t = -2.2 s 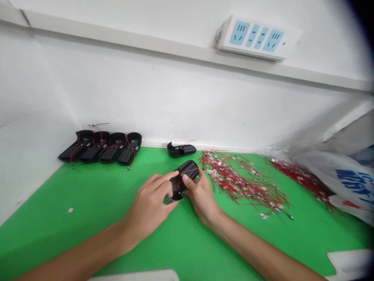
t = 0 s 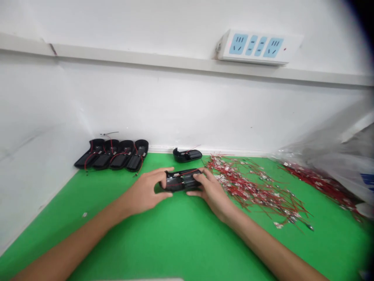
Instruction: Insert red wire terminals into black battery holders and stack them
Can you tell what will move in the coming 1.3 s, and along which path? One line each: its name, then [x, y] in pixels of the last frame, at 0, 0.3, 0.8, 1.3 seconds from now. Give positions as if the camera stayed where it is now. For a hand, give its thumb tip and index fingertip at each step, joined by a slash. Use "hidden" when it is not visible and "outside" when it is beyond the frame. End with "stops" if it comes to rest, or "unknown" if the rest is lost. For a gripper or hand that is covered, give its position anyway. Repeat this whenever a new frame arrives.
black battery holder: [182, 180] [171, 173] [152, 153] [154, 153]
left hand: [169, 191]/[163, 190] [166, 182]/[172, 177] [155, 170]/[160, 169] [148, 171]/[154, 168]
right hand: [192, 175]/[193, 175] [185, 188]/[190, 197] [221, 166]/[219, 169] [230, 167]/[223, 166]

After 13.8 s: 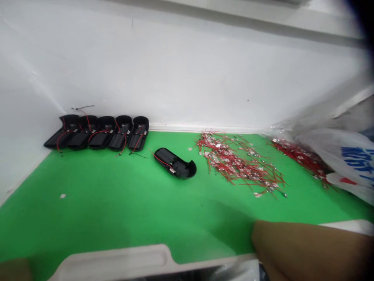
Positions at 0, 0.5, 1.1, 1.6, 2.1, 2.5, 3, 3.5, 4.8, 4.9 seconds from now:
black battery holder: [175, 164] [175, 164] [175, 165] [172, 166] [176, 169] [176, 169] [174, 165] [166, 155] [167, 158] [167, 158]
red wire with metal terminal: hidden hidden hidden [196, 144] [170, 146] [167, 134] [175, 144] [177, 147] [176, 157] [175, 157]

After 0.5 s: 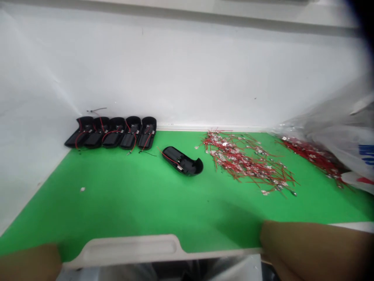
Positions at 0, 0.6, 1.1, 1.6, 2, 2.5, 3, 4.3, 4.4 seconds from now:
black battery holder: [182, 162] [181, 165] [179, 166] [184, 168] [184, 168] [182, 164] [173, 155] [174, 158] [174, 158]
red wire with metal terminal: hidden hidden [201, 144] [178, 147] [175, 135] [182, 145] [183, 147] [183, 157] [181, 157]

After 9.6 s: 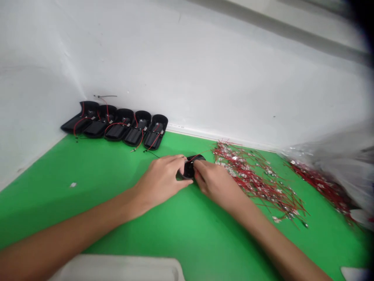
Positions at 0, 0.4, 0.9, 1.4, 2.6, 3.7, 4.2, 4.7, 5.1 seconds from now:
black battery holder: [191, 167] [187, 163] [187, 163] [188, 157] [195, 163] stops
red wire with metal terminal: [193, 165] [191, 164] [185, 169] [187, 162] [193, 171] stops
left hand: [187, 180]/[181, 177] [184, 175]/[178, 172] [184, 173]/[178, 171] [183, 169]/[174, 168] [187, 177]/[183, 180] [184, 180]/[189, 179] [186, 180]/[190, 180] [185, 178]/[186, 179] [186, 179]/[185, 180]
right hand: [196, 171]/[194, 176] [195, 165]/[195, 169] [192, 172]/[187, 168] [207, 157]/[210, 152] [198, 164]/[202, 156] stops

